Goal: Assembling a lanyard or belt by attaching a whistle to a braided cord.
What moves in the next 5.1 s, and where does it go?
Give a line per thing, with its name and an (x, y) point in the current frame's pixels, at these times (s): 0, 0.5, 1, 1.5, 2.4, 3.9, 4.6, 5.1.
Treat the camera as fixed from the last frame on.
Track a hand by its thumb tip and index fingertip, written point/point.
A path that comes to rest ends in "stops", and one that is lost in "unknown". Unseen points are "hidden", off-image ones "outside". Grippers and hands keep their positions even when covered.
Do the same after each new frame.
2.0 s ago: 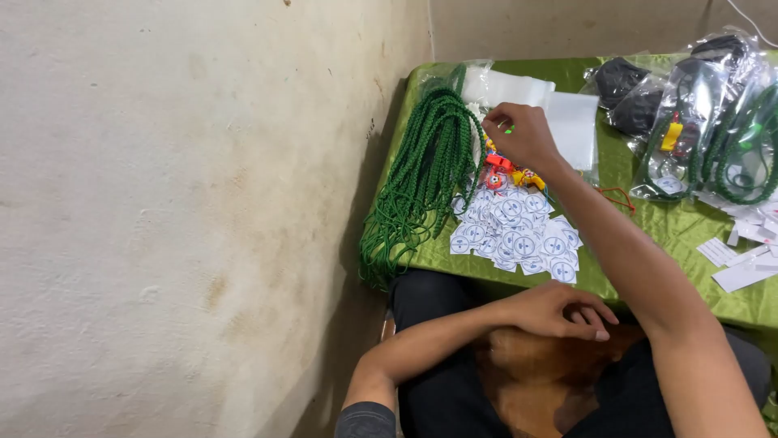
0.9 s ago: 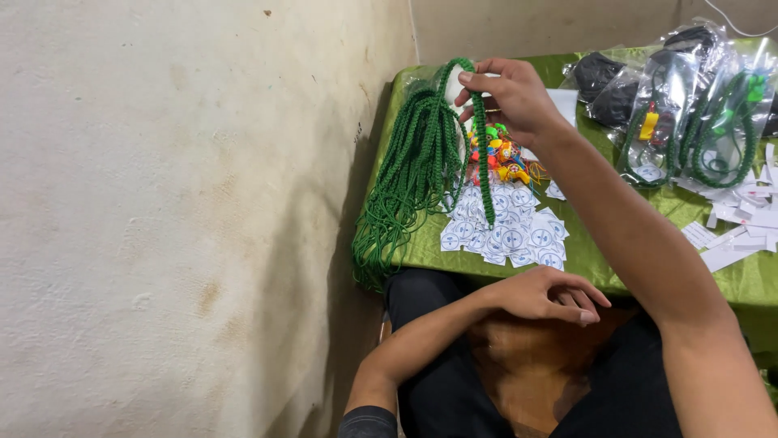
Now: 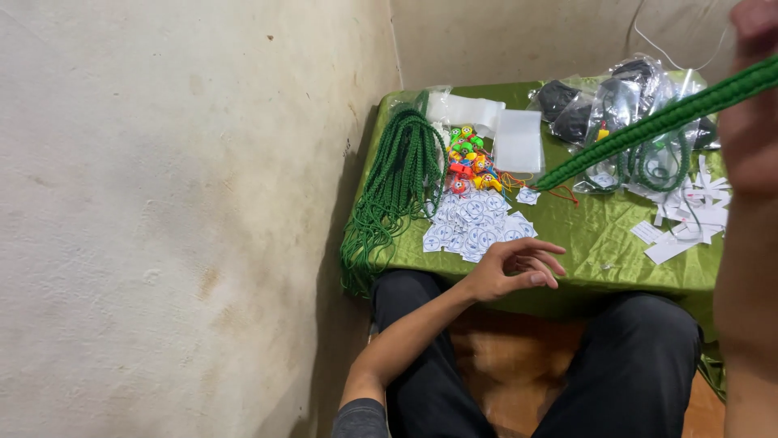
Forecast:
green braided cord: (554, 122) (664, 161) (633, 188) (613, 193) (609, 203) (605, 202) stops
left hand: (544, 277)/(561, 252) (478, 221)/(505, 202) (477, 208)/(474, 195) (476, 196)/(475, 185) (486, 207)/(497, 207) stops

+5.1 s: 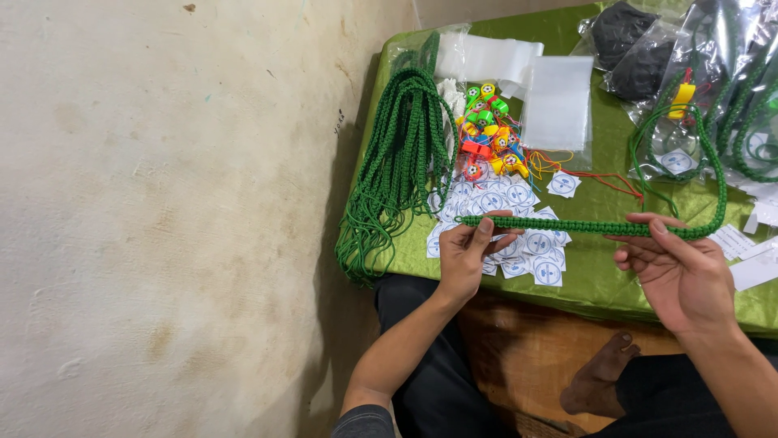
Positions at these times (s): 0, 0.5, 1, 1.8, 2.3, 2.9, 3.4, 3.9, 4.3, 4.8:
green braided cord: (659, 230) (660, 233) (642, 237) (632, 239) (613, 234) (610, 229) (600, 219) (596, 208) (599, 208) (609, 214)
left hand: (490, 222)/(507, 234) (473, 216)/(499, 225) (512, 236)/(523, 228) (487, 225)/(503, 245) (459, 217)/(474, 234) (444, 215)/(454, 240) (432, 213)/(441, 239) (429, 209)/(441, 233) (425, 204)/(440, 222) (422, 203)/(436, 224)
right hand: (655, 226)/(631, 225) (652, 229)/(629, 230) (630, 236)/(607, 234) (643, 242)/(618, 237) (665, 248)/(662, 232) (731, 241)/(732, 227) outside (766, 214)/(759, 208) outside/(751, 211) outside/(773, 208)

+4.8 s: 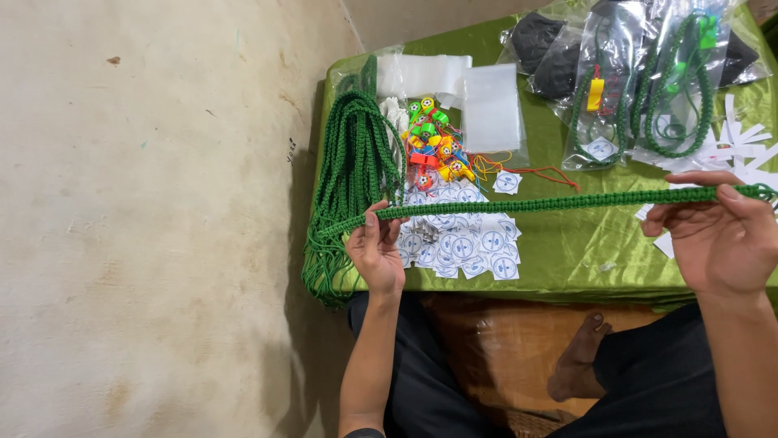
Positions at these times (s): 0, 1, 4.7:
green braided cord: (541, 203) (544, 200) (561, 179)
left hand: (372, 217)/(389, 235) (377, 217)/(391, 231) (361, 216)/(377, 198)
right hand: (723, 191)/(676, 178) (743, 178)/(701, 173) (717, 202)/(725, 178)

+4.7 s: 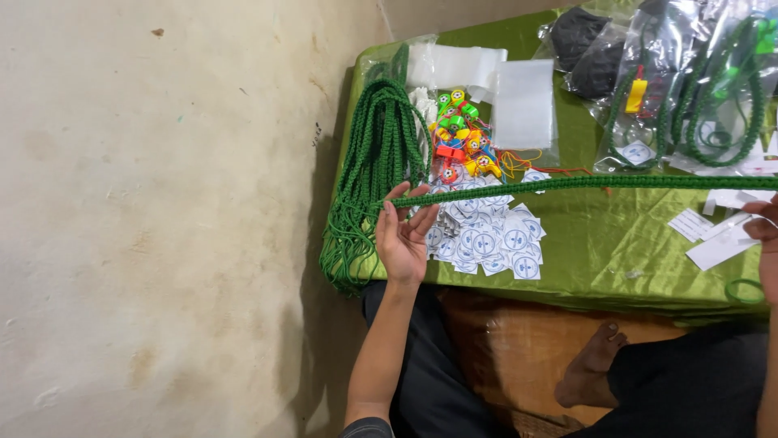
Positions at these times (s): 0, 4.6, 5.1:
green braided cord: (596, 181) (558, 197) (568, 189)
left hand: (389, 203)/(407, 186) (435, 213)/(407, 212) (441, 217)/(435, 197)

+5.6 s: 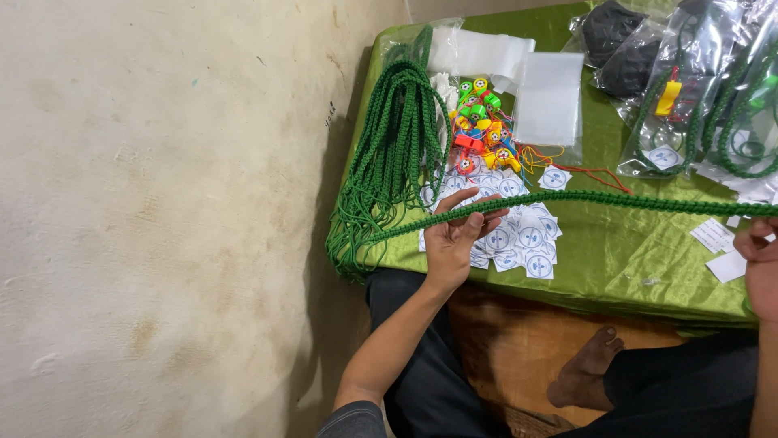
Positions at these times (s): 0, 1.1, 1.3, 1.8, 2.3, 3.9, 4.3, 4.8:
green braided cord: (571, 195) (565, 209) (568, 218) (590, 237) (589, 248) (514, 255) (502, 267) (535, 266)
left hand: (477, 219)/(476, 193) (466, 210)/(473, 209) (474, 212)/(481, 212) (494, 225)/(511, 223) (492, 220)/(502, 240) (454, 218)/(457, 236) (485, 238)/(493, 247) (545, 279)/(528, 298)

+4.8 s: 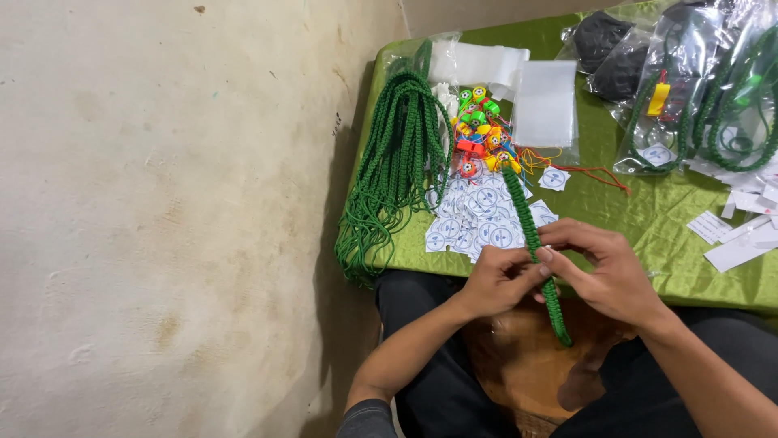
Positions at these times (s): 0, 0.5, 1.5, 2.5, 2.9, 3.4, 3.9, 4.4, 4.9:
green braided cord: (539, 255) (485, 243) (463, 232) (451, 236) (454, 245) (446, 248) (448, 258) (449, 248) (453, 251)
yellow soccer-ball whistle: (508, 161) (508, 161) (515, 142) (471, 202) (457, 201) (445, 212) (417, 233) (466, 214) (470, 213)
yellow-orange whistle with string: (492, 163) (492, 163) (530, 166) (520, 196) (521, 190) (523, 174) (539, 149) (555, 147) (555, 147)
left hand: (549, 268)/(533, 287) (484, 220)/(503, 212) (461, 207)/(461, 234) (462, 206)/(459, 213) (448, 206)/(449, 205) (432, 214)/(439, 210) (407, 234)/(416, 230) (458, 224)/(462, 225) (466, 229)/(468, 228)
right hand: (541, 253)/(536, 250) (498, 215)/(487, 209) (523, 152)/(524, 135) (517, 187)/(520, 171) (574, 134)/(586, 114) (512, 183)/(509, 170) (542, 162)/(537, 139) (474, 224)/(462, 213) (489, 225)/(492, 222)

